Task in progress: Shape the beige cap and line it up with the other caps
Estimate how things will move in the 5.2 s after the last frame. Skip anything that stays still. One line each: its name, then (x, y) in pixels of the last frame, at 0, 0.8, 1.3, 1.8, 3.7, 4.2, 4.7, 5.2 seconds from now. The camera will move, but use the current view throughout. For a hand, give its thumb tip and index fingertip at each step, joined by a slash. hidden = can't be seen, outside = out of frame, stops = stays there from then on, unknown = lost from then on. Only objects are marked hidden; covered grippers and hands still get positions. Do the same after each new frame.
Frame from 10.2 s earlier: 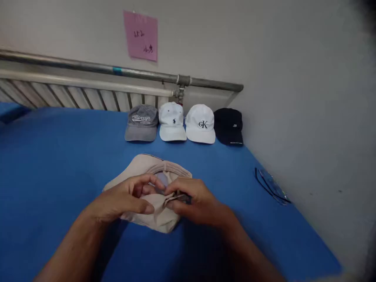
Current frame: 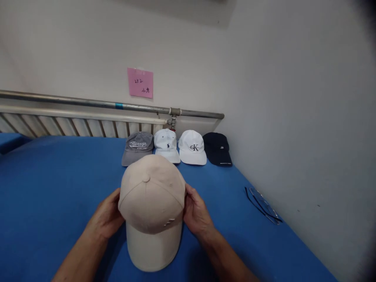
beige baseball cap: (153, 211) (154, 215) (156, 217) (157, 219) (146, 208) (150, 216) (150, 216) (144, 211)

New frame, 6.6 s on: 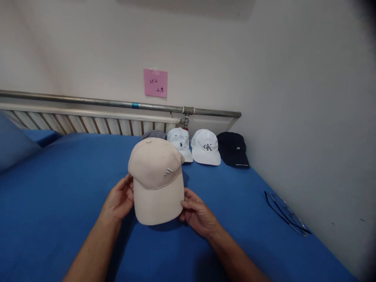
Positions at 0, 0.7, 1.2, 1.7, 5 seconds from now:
beige baseball cap: (157, 179) (180, 162) (154, 151) (119, 138) (122, 142)
left hand: (131, 177)/(134, 173) (158, 187)/(155, 184) (131, 175)/(128, 171) (109, 161)/(107, 157) (108, 159)/(107, 156)
right hand: (180, 202)/(177, 192) (188, 189)/(189, 180) (174, 195)/(172, 189) (170, 195)/(167, 192) unknown

